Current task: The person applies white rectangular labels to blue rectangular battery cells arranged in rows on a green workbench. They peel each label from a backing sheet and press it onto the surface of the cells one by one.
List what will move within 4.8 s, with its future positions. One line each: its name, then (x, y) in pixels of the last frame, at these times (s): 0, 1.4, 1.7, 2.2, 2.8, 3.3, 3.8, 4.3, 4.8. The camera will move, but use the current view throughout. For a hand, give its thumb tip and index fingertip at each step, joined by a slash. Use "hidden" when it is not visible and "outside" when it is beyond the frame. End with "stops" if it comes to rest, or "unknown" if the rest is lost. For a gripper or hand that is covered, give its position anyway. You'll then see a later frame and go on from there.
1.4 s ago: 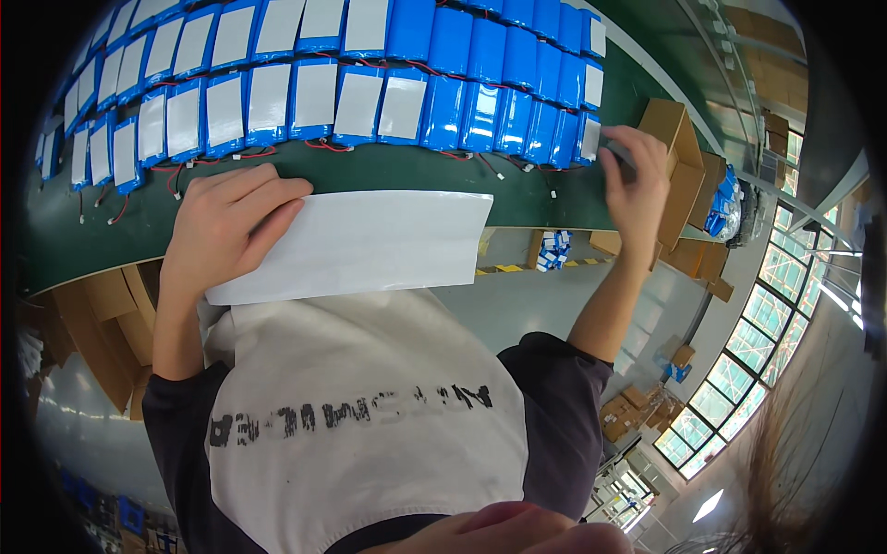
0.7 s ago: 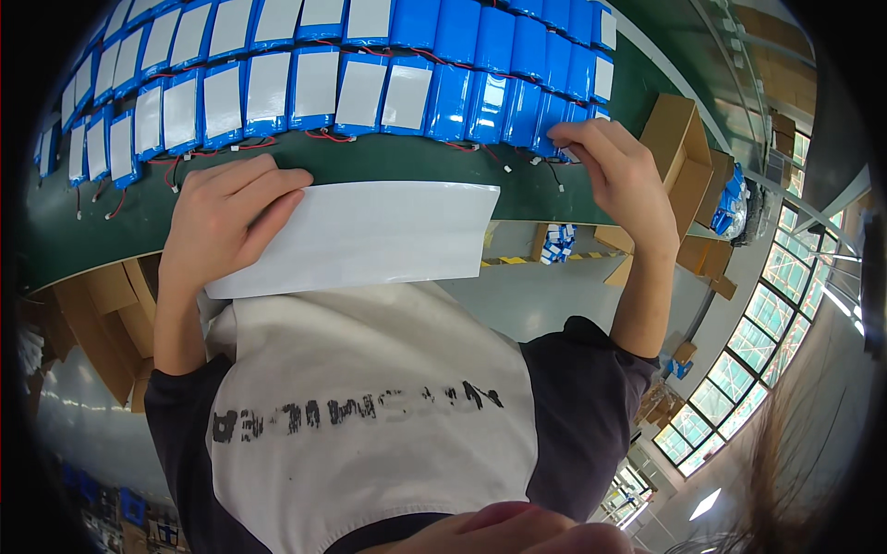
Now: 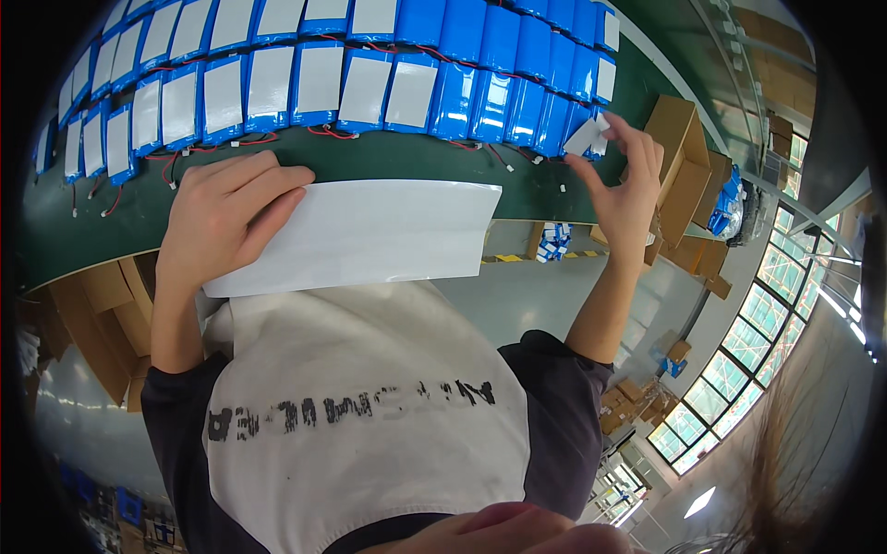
white label backing sheet: (363, 235) (359, 236) (357, 235) (340, 245) (85, 119) (92, 205) (229, 158) (192, 132) (201, 127)
left hand: (288, 190)/(298, 177) (290, 189)/(298, 176) (293, 190)/(298, 178) (307, 199)/(311, 187) unknown
right hand: (570, 159)/(603, 118) (587, 144)/(585, 140) (576, 141)/(594, 125) (573, 140)/(577, 105) (623, 154)/(620, 137) (259, 268)/(238, 164) (529, 184)/(565, 178) (599, 69)/(598, 62) (593, 67)/(600, 62)

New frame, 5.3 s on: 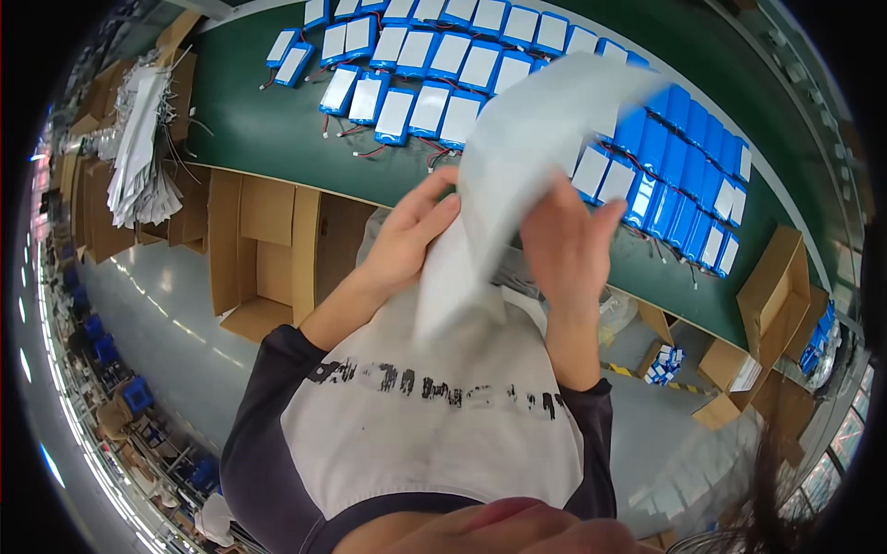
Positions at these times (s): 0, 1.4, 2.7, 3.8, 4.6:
white label backing sheet: (513, 173) (436, 127) (446, 169) (511, 238) (519, 220)
left hand: (456, 201)/(473, 188) (402, 162)/(411, 180) (413, 169)/(422, 166) (391, 388)/(438, 367) (508, 147)/(526, 166)
right hand: (606, 205)/(521, 146) (450, 232)/(452, 227) (731, 146)/(733, 138) (583, 214)/(591, 192) (567, 152)/(567, 183)

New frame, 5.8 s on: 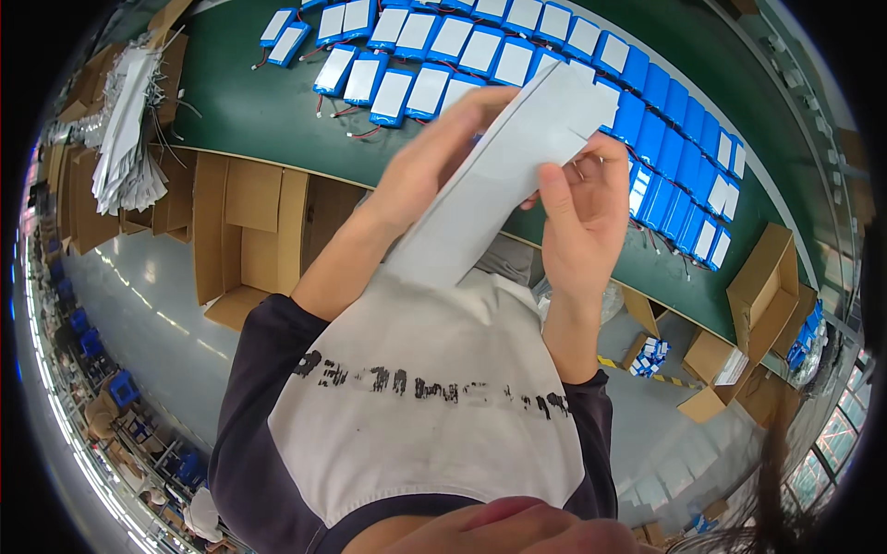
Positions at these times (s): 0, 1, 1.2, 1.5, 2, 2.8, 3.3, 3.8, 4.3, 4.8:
white label backing sheet: (506, 169) (473, 143) (481, 155) (478, 162) (455, 132) (463, 253) (543, 248) (623, 280) stops
full white label sheet: hidden hidden hidden hidden hidden (320, 18) (409, 159) (472, 143) (473, 141) (472, 136)
short strip of white labels: hidden hidden hidden hidden hidden (703, 243) (697, 234) (729, 233) (712, 190) (710, 185)
left hand: (468, 101)/(529, 103) (450, 126)/(443, 87) (456, 131)/(451, 93) (462, 142)/(459, 102) (423, 123)/(403, 78) (477, 208)/(495, 191) (600, 257)/(617, 245) (649, 240)/(679, 230) (658, 229)/(689, 207) (665, 240)/(680, 205)
right hand: (540, 163)/(569, 138) (519, 209)/(547, 120) (512, 198)/(543, 119) (501, 176)/(521, 103) (505, 161)/(523, 109) (717, 237)/(715, 238) (697, 219)/(706, 222) (734, 229)/(735, 213) (716, 179)/(707, 165) (711, 167)/(729, 153)

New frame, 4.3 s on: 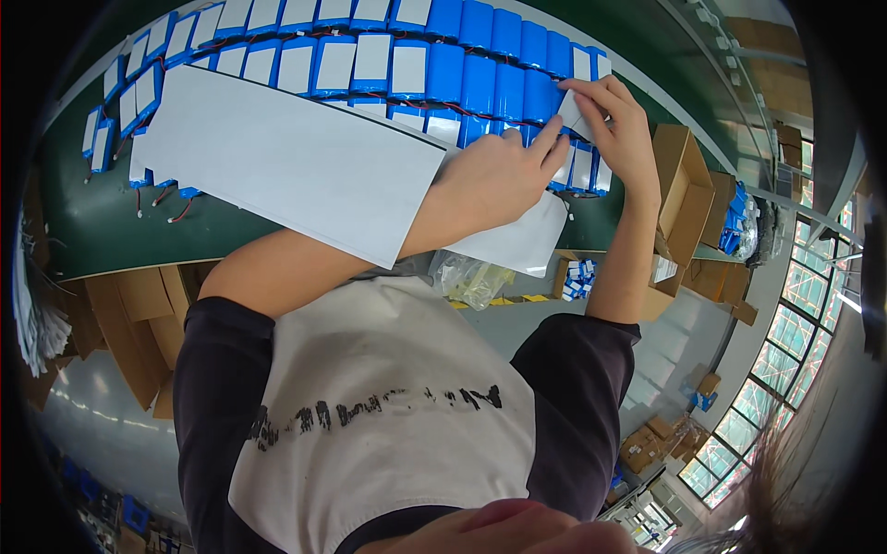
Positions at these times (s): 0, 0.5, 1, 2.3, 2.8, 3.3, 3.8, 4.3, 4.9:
white label backing sheet: (510, 238) (509, 234) (507, 234) (510, 240) (511, 236) (494, 232) (295, 45) (430, 56) (513, 20)
full white label sheet: (294, 159) (294, 153) (295, 150) (301, 150) (303, 152) (283, 138) (177, 115) stops
short strip of white labels: (577, 114) (574, 108) (577, 62) (556, 56) (533, 53) (539, 49) (539, 49) hidden hidden
left hand: (525, 172)/(554, 138) (537, 180)/(545, 139) (537, 182)/(545, 141) (536, 180)/(546, 142) (534, 181)/(544, 142) (535, 177)/(539, 149) outside/(464, 29) outside outside/(478, 9)
right hand: (581, 98)/(567, 87) (573, 87)/(591, 66) (588, 46)/(580, 21) (570, 47)/(534, 28) (536, 41)/(511, 27) (570, 65)/(564, 36) (386, 138)/(444, 60) (474, 93)/(475, 83) (508, 64)/(489, 63)

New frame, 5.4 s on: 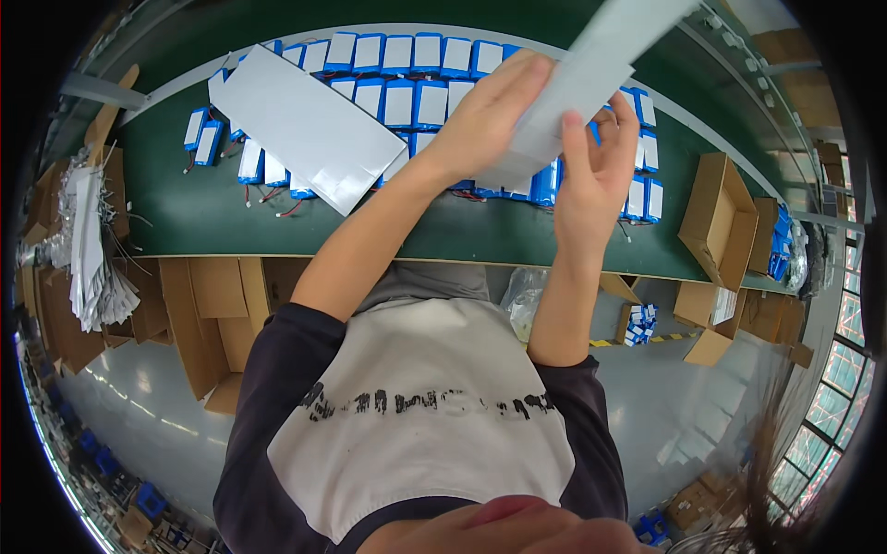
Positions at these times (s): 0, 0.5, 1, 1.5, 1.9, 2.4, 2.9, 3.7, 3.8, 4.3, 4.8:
white label backing sheet: (582, 86) (587, 85) (508, 84) (165, 144) (162, 150) (166, 157) stops
long strip of white labels: hidden hidden (549, 126) (641, 152) (633, 135) (620, 138) (656, 130) (619, 182) (619, 184) (639, 152) (589, 187)
left hand: (543, 72)/(568, 81) (559, 99)/(561, 71) (481, 58)/(474, 22) (139, 154)/(129, 147) (136, 159)/(121, 148) (541, 149)/(560, 131) (583, 165)/(594, 146) (558, 209)/(577, 204) (559, 209)/(583, 204) (568, 211)/(591, 201) (534, 206)/(553, 191)
right hand: (569, 117)/(603, 89) (598, 157)/(578, 94) (607, 211)/(580, 131) (652, 161)/(652, 144) (639, 125)/(634, 122) (614, 122)/(617, 124) (652, 122)/(650, 111) (607, 192)/(603, 181) (604, 192)/(600, 182) (630, 167)/(632, 137) (591, 173)/(587, 156)

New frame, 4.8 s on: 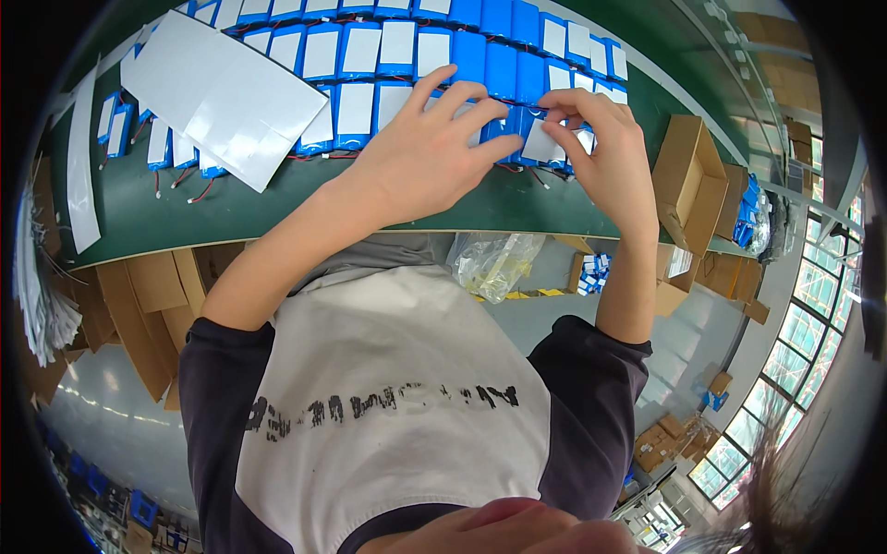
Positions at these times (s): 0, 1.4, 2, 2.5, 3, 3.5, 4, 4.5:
long strip of white labels: (547, 140) hidden (540, 44) outside outside outside outside (467, 15)
left hand: (481, 161)/(504, 143) (450, 162)/(502, 142) (455, 75)/(473, 41) (430, 3)/outside (431, 6)/outside outside (462, 5)/outside (448, 9)/(458, 2)
right hand: (551, 124)/(547, 105) (535, 103)/(512, 79) (551, 48)/(559, 17) outside outside (532, 9)/outside outside (489, 9)/(495, 4)

